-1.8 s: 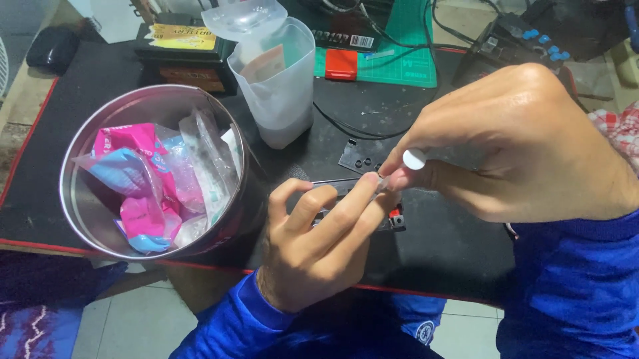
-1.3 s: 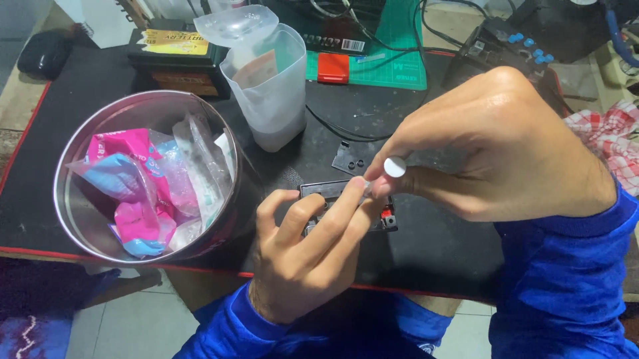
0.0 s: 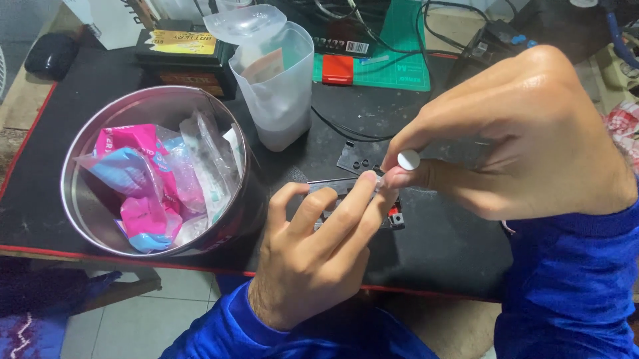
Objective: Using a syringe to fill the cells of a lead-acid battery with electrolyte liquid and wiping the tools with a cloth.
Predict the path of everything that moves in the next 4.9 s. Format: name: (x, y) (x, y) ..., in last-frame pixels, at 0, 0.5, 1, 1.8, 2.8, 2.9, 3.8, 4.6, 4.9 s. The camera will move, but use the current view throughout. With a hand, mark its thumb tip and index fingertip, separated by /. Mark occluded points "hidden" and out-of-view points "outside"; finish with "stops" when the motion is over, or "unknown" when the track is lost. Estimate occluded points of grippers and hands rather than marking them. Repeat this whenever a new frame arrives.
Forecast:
left hand: (362, 214)/(383, 196) (363, 213)/(389, 192) (362, 215)/(393, 193) (343, 224)/(393, 193) (363, 216)/(391, 194) (363, 216)/(392, 194) (388, 197)/(390, 179) (372, 193)/(384, 167) (375, 196)/(379, 183)
right hand: (379, 174)/(391, 173) (378, 167)/(391, 168) (384, 180)/(403, 168) (384, 178)/(399, 176) (381, 168)/(401, 169) (381, 169)/(400, 168) (387, 162)/(402, 165) (431, 159)/(411, 169) (426, 160)/(412, 169)

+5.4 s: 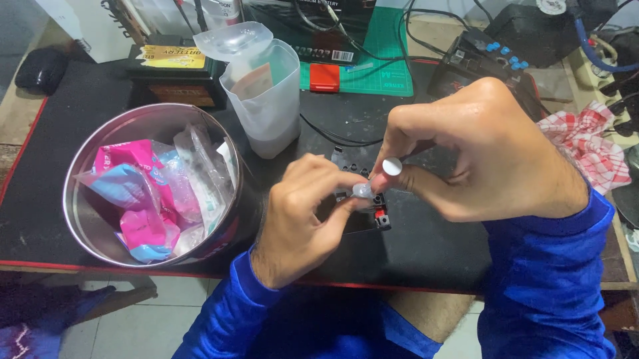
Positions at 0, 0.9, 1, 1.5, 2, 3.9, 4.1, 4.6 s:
clear plastic syringe with white plunger: (368, 186) (369, 185) (370, 185) (411, 205) (278, 173) (56, 141) (72, 152) (56, 168)
left hand: (362, 199)/(361, 189) (367, 197)/(366, 187) (367, 196)/(367, 185) (394, 204)/(401, 195) (274, 199)/(240, 189) (59, 169)/(52, 153) (76, 175)/(64, 160) (93, 180)/(69, 169)
right hand: (398, 164)/(391, 176) (394, 159)/(388, 171) (399, 160)/(388, 171) (430, 192)/(445, 192) (291, 168)/(311, 110) unknown

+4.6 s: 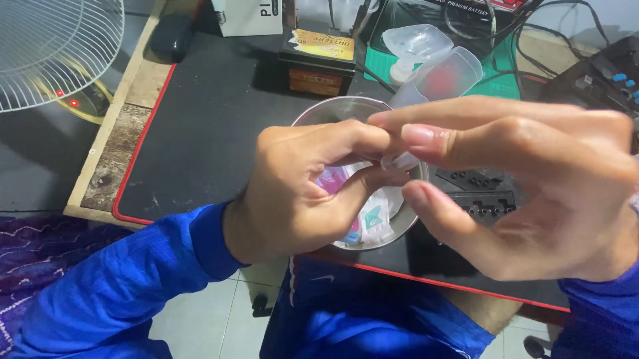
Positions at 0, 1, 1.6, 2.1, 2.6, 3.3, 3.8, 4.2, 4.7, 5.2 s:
clear plastic syringe with white plunger: (399, 161) (410, 169) (434, 203) (430, 207) (427, 174) (400, 153) (409, 164) (395, 179) (405, 196) (396, 182)
left hand: (397, 173)/(389, 161) (412, 184)/(406, 160) (418, 188)/(420, 189) (423, 202)/(424, 203) (435, 190)/(431, 166) (439, 152)/(451, 119) (460, 126)/(473, 125) (447, 150)/(457, 158) (426, 170)/(423, 171) (423, 173)/(394, 193)
right hand: (401, 171)/(410, 141) (439, 145)/(414, 152) unknown

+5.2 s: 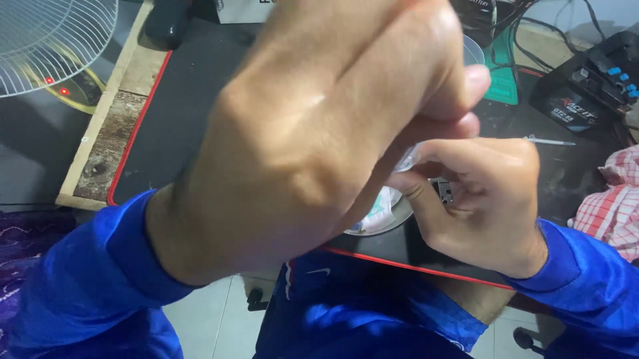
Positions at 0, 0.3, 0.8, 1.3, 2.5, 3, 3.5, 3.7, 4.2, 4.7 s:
clear plastic syringe with white plunger: (406, 160) (410, 158) (415, 156) hidden hidden hidden hidden (408, 142) (403, 149) (397, 156)
left hand: (443, 139)/(410, 163) (443, 140)/(405, 163) (450, 127)/(423, 143) (433, 142)/(414, 155) (411, 111)/(405, 153) (448, 119)/(413, 137) (377, 133)/(412, 137) (417, 88)/(427, 106) (434, 144)/(434, 133) (422, 122)/(419, 135)
right hand: (386, 168)/(418, 177) (427, 152)/(417, 170) (395, 166)/(419, 176) (422, 155)/(408, 163) (382, 167)/(399, 180) (397, 169)/(395, 170) (391, 152)/(392, 161) (382, 158)/(391, 157) (420, 137)/(408, 148) (378, 172)/(385, 151)

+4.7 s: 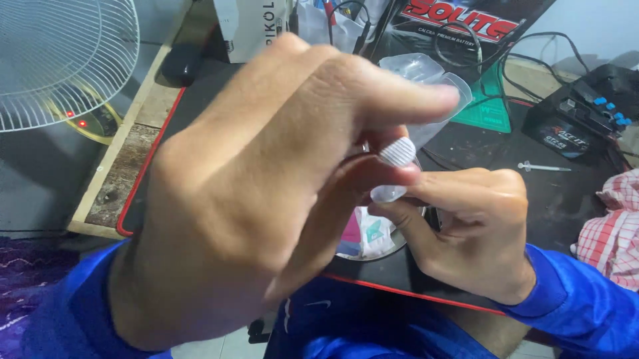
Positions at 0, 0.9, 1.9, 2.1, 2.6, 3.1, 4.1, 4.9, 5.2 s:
clear plastic syringe with white plunger: (390, 185) (618, 103) (605, 202) (607, 203) (569, 201) (548, 204) (576, 203) stops
left hand: (404, 159)/(404, 169) (557, 311)/(552, 185) (598, 328)/(601, 298) (575, 266)/(555, 226) (537, 210)/(555, 192) (517, 204)/(542, 190) (576, 209)/(604, 198) (588, 206)/(590, 203) (602, 200)/(578, 208)
right hand: (375, 199)/(381, 180) outside/(610, 68) (626, 205)/(598, 193) (633, 209)/(597, 192) (580, 204)/(554, 194) (561, 203)/(535, 200) (573, 201)/(537, 196) (549, 200)/(531, 207) (565, 213)/(528, 206)

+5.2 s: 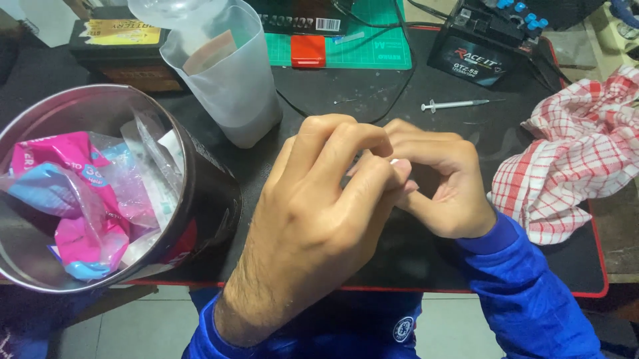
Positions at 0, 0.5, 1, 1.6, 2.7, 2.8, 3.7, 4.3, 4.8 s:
clear plastic syringe with white plunger: (393, 166) (404, 176) (414, 167) (429, 143) (410, 159) (404, 170) (401, 170) (400, 168) (406, 174)
left hand: (398, 164)/(375, 181) (388, 144)/(410, 132) (396, 145)/(392, 154) (420, 113)/(419, 122) (415, 150)/(451, 145) (428, 166)/(446, 161) (399, 156)/(414, 161) (401, 142)/(419, 154) (405, 148)/(426, 156)
right hand: (386, 184)/(367, 177) (393, 180)/(402, 184) (395, 181)/(420, 183) (396, 182)/(391, 170) (392, 180)/(374, 133) (393, 180)/(382, 162) (391, 178)/(386, 177) (395, 178)/(372, 175) (399, 190)/(380, 169)

